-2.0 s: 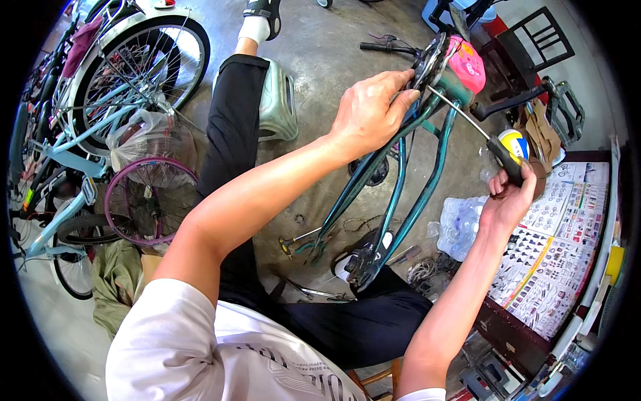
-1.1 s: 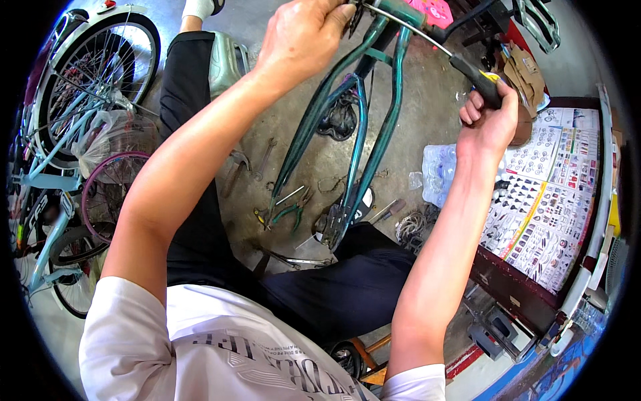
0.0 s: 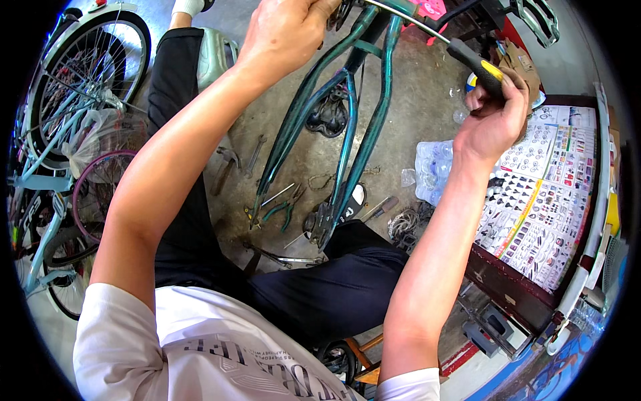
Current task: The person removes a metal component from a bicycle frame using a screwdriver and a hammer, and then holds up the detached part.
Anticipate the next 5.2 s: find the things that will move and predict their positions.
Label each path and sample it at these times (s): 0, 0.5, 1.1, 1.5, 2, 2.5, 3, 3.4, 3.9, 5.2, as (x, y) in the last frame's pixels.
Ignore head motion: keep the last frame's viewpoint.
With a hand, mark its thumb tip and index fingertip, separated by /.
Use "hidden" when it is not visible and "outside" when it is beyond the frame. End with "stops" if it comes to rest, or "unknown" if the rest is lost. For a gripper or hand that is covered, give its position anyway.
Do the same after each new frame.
black and yellow screwdriver: (454, 46) (448, 52) (448, 49) (446, 48) (448, 49) (444, 47) (441, 51) (443, 63) stops
silver chainring guard: (335, 14) (337, 2) (334, 3) (333, 5) (334, 5) (334, 5) outside outside stops
left hand: outside (330, 0)/outside outside outside outside outside (331, 15)/(329, 1) (339, 20)/(337, 1) stops
right hand: (510, 84)/(500, 69) (498, 79)/(484, 76) (497, 78)/(484, 79) (501, 75)/(487, 79) (501, 76)/(487, 79) (497, 71)/(487, 80) (496, 67)/(488, 63) (494, 79)/(478, 71) (484, 80)/(468, 73) (492, 82)/(469, 73)

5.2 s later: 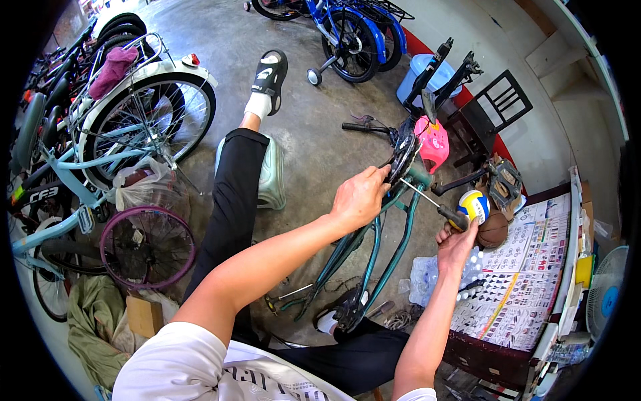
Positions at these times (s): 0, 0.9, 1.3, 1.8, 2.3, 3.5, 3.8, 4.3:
black and yellow screwdriver: (441, 209) (441, 209) (439, 210) (445, 213) (436, 226) (455, 248) (455, 241) (454, 230)
left hand: (386, 186)/(388, 168) (384, 189)/(382, 171) (383, 189)/(382, 173) (373, 189)/(373, 172) (367, 208)/(368, 207) (298, 219)/(298, 212) (354, 184)/(357, 171) (375, 187)/(379, 175)
right hand: (472, 218)/(458, 213) (471, 220)/(458, 214) (471, 219)/(458, 216) (471, 225)/(465, 220) (471, 231)/(464, 224) (487, 257)/(479, 249) (484, 253)/(479, 248) (484, 243)/(477, 243)

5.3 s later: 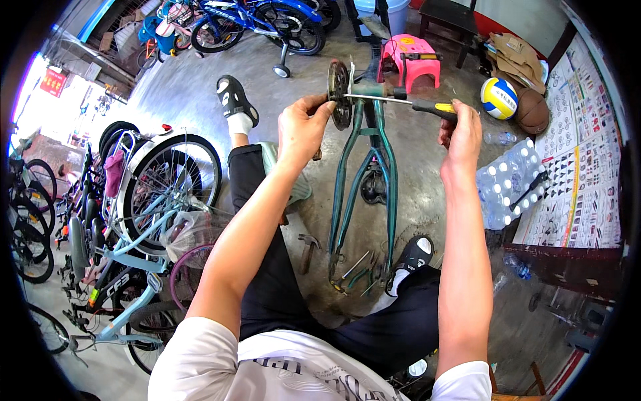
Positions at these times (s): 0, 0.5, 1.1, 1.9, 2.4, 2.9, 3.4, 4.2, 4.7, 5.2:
left hand: (329, 106)/(324, 99) (331, 107)/(326, 101) (333, 106)/(327, 100) (335, 109)/(328, 99) (335, 108)/(329, 98) (335, 106)/(330, 97) (335, 109)/(330, 98) (336, 112)/(331, 104) (337, 112)/(328, 108) (340, 118)/(330, 113)
right hand: (457, 101)/(451, 108) (458, 99)/(451, 104) (458, 96)/(449, 104) (457, 87)/(445, 87) (455, 89)/(444, 90) (456, 93)/(446, 95) (462, 88)/(448, 95) (460, 96)/(446, 100) (459, 99)/(452, 96) (461, 109)/(455, 98)

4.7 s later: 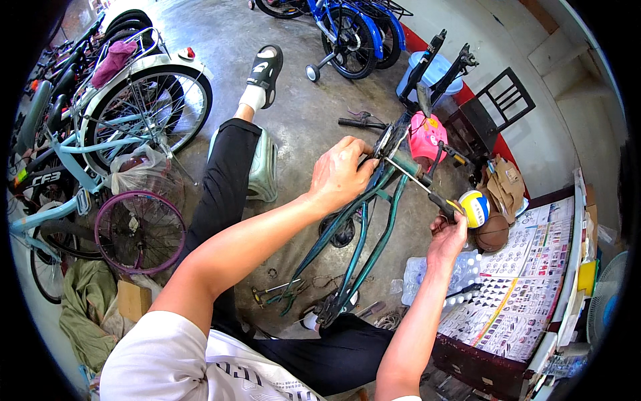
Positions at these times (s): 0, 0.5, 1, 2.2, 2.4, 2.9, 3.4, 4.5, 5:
black and yellow screwdriver: (431, 194) (430, 196) (437, 201) (411, 192) (412, 197) (422, 204) (432, 218) (435, 274) (311, 332)
silver chainring guard: (384, 143) (383, 146) (389, 146) (378, 150) (382, 147) (381, 153) (363, 154) (225, 236) (227, 263)
left hand: (373, 163)/(367, 154) (370, 168)/(363, 157) (373, 163)/(386, 138) (363, 170)/(359, 160) (367, 167)/(358, 159) (381, 144)/(367, 140) (355, 155)/(354, 142) (232, 232)/(267, 221) (228, 260)/(271, 290)
right hand: (462, 209)/(456, 202) (458, 217)/(458, 205) (468, 220)/(464, 211) (400, 181)/(406, 180) (402, 186)/(408, 184) (410, 193)/(415, 191) (422, 207)/(426, 207) (428, 258)/(434, 256) (302, 311)/(305, 310)

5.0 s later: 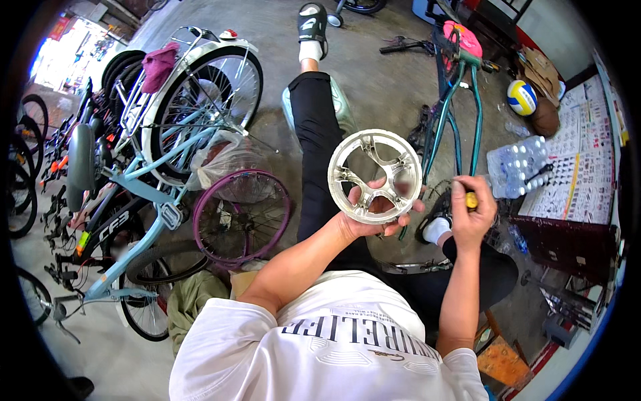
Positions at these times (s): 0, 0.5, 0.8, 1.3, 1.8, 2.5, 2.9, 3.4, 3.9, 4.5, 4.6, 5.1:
black and yellow screwdriver: (471, 199) (438, 211) (429, 212) (454, 213) (458, 214) (452, 212) (451, 212) (447, 214) (448, 222) (452, 230) stops
silver chainring guard: (375, 176) (367, 182) (394, 183) (410, 178) (417, 181) (414, 184) (413, 184) (412, 185) (402, 194) (404, 200) stops
left hand: (376, 171)/(419, 185) (370, 179)/(406, 190) (385, 178)/(397, 177) (384, 171)/(381, 162) (379, 169)/(388, 162) (391, 182)/(381, 175) (387, 185)/(375, 178) (381, 184)/(369, 176) (378, 180)/(371, 171) (371, 185)/(362, 185) (371, 186)/(362, 185) (366, 183)/(364, 173)
right hand: (458, 184)/(460, 182) (422, 198)/(426, 195) (413, 201)/(417, 192) (443, 196)/(441, 195) (449, 196)/(446, 199) (437, 197)/(443, 201) (434, 197)/(442, 205) (431, 197)/(444, 210) (427, 211)/(443, 210) (431, 215)/(446, 212) (433, 215)/(446, 211) (441, 215)/(451, 209)

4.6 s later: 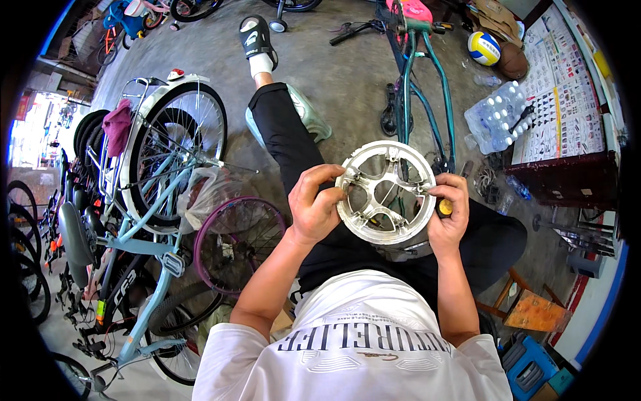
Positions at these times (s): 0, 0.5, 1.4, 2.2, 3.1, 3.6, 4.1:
black and yellow screwdriver: (445, 208) (448, 204) (520, 171) (513, 211) (536, 131) (420, 120) (360, 155)
silver chainring guard: (387, 192) (387, 190) (534, 125) (511, 186) hidden hidden hidden
left hand: (350, 187)/(339, 190) (344, 185)/(337, 177) (336, 188)/(336, 183) (368, 189)/(369, 181) (399, 186)/(402, 177) (410, 135)/(416, 129) (365, 155)/(366, 158)
right hand: (421, 197)/(433, 191) (430, 195)/(437, 187) (538, 138)/(536, 144) (514, 185)/(515, 188) (569, 141)/(566, 124) (463, 99)/(450, 92) (441, 99)/(438, 93)

